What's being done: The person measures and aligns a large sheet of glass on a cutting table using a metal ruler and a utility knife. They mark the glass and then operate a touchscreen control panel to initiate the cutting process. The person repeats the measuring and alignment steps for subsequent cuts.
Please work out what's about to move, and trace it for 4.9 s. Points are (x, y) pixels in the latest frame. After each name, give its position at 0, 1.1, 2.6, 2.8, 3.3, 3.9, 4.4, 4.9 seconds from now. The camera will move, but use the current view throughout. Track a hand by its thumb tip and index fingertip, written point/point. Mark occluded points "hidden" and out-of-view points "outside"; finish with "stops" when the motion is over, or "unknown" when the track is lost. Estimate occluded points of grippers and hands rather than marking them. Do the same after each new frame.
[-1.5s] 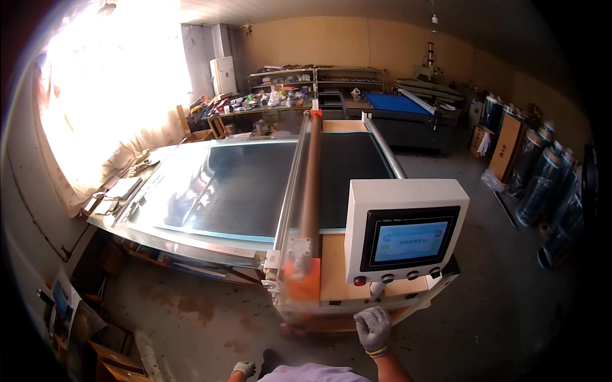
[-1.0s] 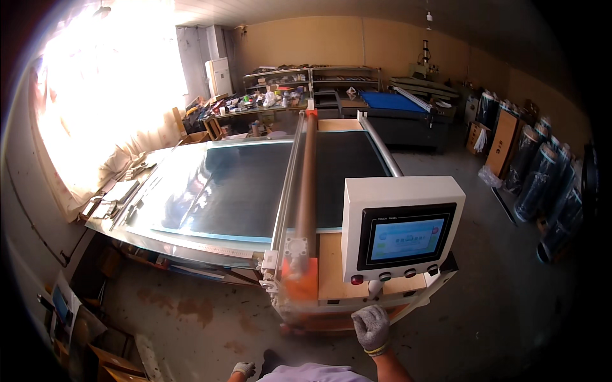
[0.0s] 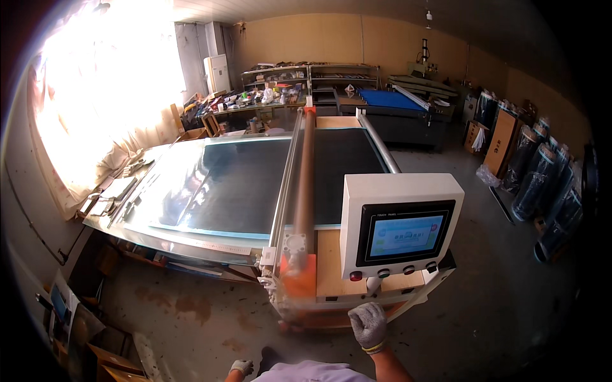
left hand: (249, 361)/(252, 365) (248, 360)/(251, 365) (244, 361)/(245, 364) (243, 360)/(244, 364) (242, 359)/(242, 363) (245, 357)/(244, 362) outside outside

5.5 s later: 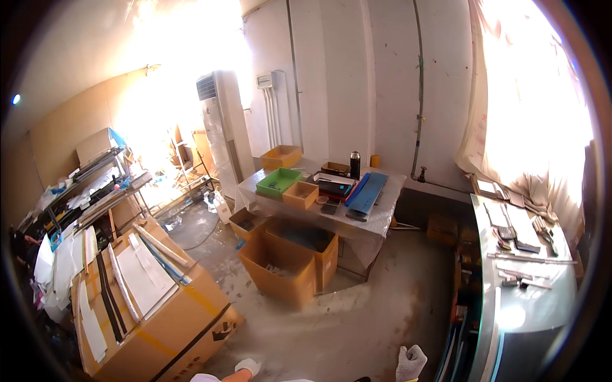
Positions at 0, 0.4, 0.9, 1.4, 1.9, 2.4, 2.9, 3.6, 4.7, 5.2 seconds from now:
left hand: (263, 363)/(254, 366) (326, 340)/(316, 345) (357, 316)/(343, 318) (395, 258)/(385, 262) (396, 235)/(389, 242) (405, 227)/(399, 235) (407, 235)/(399, 243) (396, 263)/(388, 264) (474, 319)/(489, 313) (476, 312)/(481, 317)
right hand: (405, 346)/(412, 358) (458, 305)/(463, 314) (484, 290)/(484, 301) (471, 226)/(475, 229) (470, 192)/(475, 195) (464, 174)/(467, 178) (474, 187)/(476, 192) (486, 223)/(488, 229) outside (478, 373)/(481, 381)

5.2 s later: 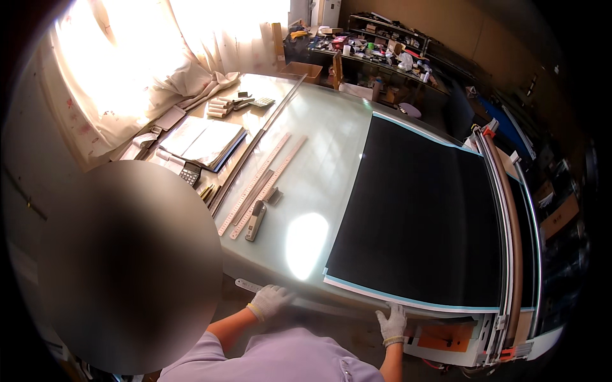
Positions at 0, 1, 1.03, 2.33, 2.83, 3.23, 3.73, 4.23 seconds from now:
long steel ruler: (320, 307) (452, 301) (454, 302) (467, 306) (445, 295) (446, 289) (438, 294) (458, 298)
left hand: (284, 300)/(294, 293) (344, 286)/(359, 274) (348, 285)/(362, 273) (429, 297)/(425, 288) (374, 291)/(379, 288) (378, 281)/(388, 271) (373, 279)/(386, 269) (371, 283)/(386, 270)
right hand: (375, 314)/(386, 306) (381, 296)/(387, 287) (383, 296)/(390, 285) unknown

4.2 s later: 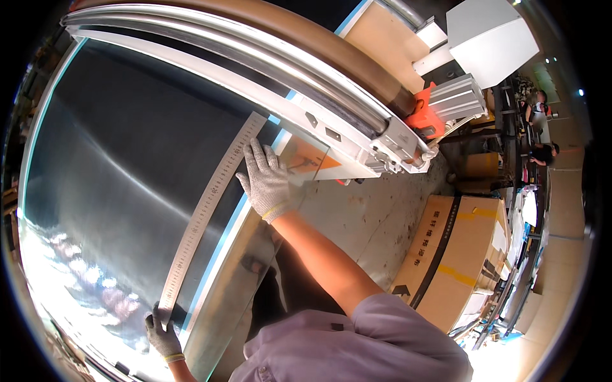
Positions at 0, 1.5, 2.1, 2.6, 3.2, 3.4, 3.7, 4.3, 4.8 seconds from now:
long steel ruler: (205, 210) (198, 255) (206, 254) (220, 267) (215, 263) stops
left hand: (170, 325)/(154, 306) (169, 373)/(157, 372) (171, 369)/(157, 370) (176, 364)/(170, 369) (188, 368)/(168, 372) (188, 360)/(174, 360) (194, 358)/(177, 355) (306, 227)/(299, 217) (345, 141)/(366, 151)
right hand: (239, 175)/(250, 145) (184, 295)/(166, 284) (203, 303)/(191, 291) (200, 309)/(187, 294) (186, 266)/(179, 233) (181, 259)/(169, 227) (220, 269)/(213, 242) (393, 159)/(395, 154) (393, 140)/(395, 135)

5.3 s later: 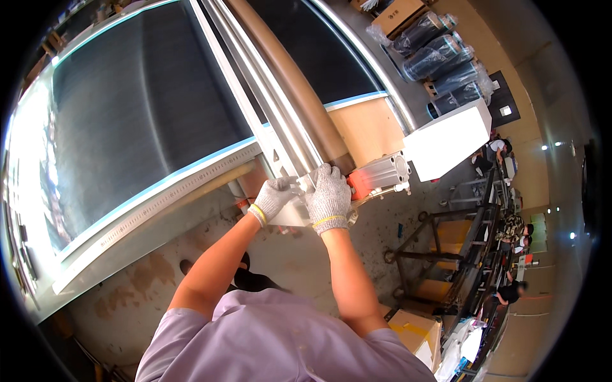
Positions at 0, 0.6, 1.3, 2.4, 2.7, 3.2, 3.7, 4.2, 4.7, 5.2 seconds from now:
grey and black utility knife: (27, 263) (27, 263) (27, 263) (25, 250) (21, 247) (23, 253) stops
small dark blade box: (23, 233) (23, 233) (23, 233) (23, 233) (23, 233) (37, 242) (54, 274) (46, 276) (44, 266) (34, 260)
small thin cutter blade: hidden hidden hidden hidden hidden hidden hidden (43, 276) (63, 266) (71, 258)
left hand: (297, 190)/(300, 182) (296, 194)/(298, 187) (155, 245)/(156, 239) (29, 253)/(25, 255) (25, 235)/(17, 232) (45, 246)/(49, 241) (66, 280)/(58, 264) (59, 280)/(53, 268) (44, 258)/(44, 263) (49, 282)/(43, 275)
right hand: (312, 186)/(320, 175) (303, 207)/(301, 205) (314, 185)/(312, 182) (122, 248)/(128, 250) (94, 255)/(100, 236) (53, 263)/(55, 260) (48, 276)/(51, 274) (41, 274)/(46, 279) (62, 264)/(65, 270) (71, 255)/(70, 254)

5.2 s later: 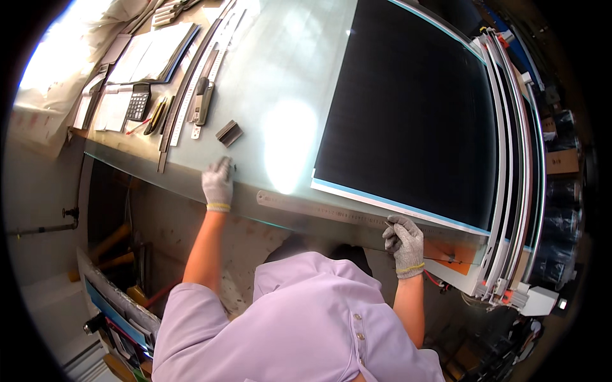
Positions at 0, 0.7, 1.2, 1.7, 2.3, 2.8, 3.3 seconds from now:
small thin cutter blade: (388, 223) (377, 211) (368, 255) hidden hidden hidden hidden
left hand: (231, 170)/(229, 156) (251, 231)/(248, 222) (263, 358)/(256, 366) (373, 259)/(371, 253) (403, 226)/(393, 230) (398, 218)/(387, 214) (386, 208)/(375, 198)
right hand: (395, 223)/(390, 219) (388, 210)/(379, 202) (370, 250)/(364, 249) (459, 258)/(461, 256) (504, 288)/(505, 289) (503, 283)/(505, 284) (504, 282)/(505, 283)

